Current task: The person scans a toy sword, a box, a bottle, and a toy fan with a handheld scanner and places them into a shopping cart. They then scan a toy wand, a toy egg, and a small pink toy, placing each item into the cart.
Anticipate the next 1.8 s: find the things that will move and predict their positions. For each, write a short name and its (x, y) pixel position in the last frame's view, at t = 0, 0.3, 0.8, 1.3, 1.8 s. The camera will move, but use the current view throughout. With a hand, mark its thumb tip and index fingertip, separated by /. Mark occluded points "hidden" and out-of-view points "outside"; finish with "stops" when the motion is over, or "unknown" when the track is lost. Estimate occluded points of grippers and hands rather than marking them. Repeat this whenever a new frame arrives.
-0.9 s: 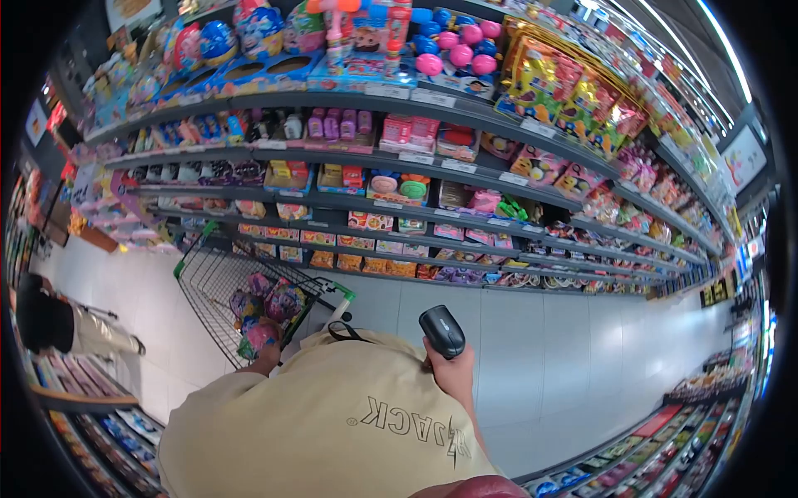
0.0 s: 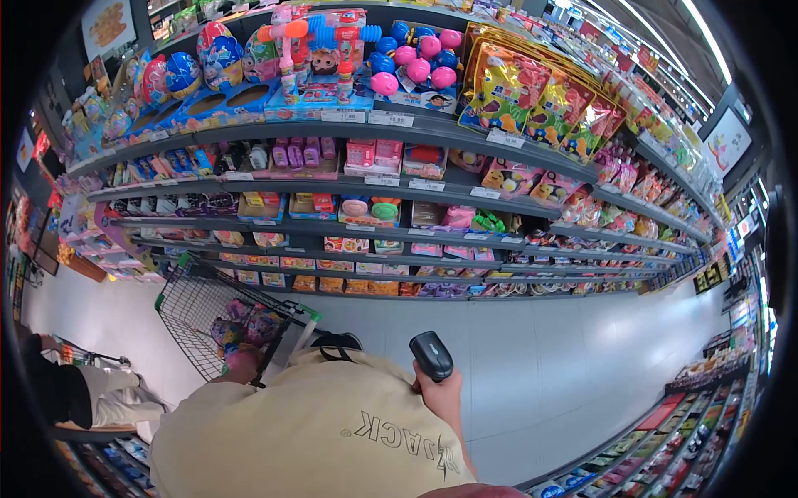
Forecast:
black handheld scanner: (431, 355) (435, 325) (441, 283) (461, 237) (440, 221)
pink toy box: (359, 154) (359, 154) (360, 154) (352, 158) (378, 221)
left hand: (257, 367)/(256, 366) (292, 269)/(287, 256) (374, 153)/(348, 139) (363, 168)/(337, 151) (374, 232)/(359, 202)
right hand: (417, 364)/(420, 371) (420, 333)/(424, 339) (425, 292)/(430, 296) (453, 246)/(455, 244) (439, 233)/(433, 226)

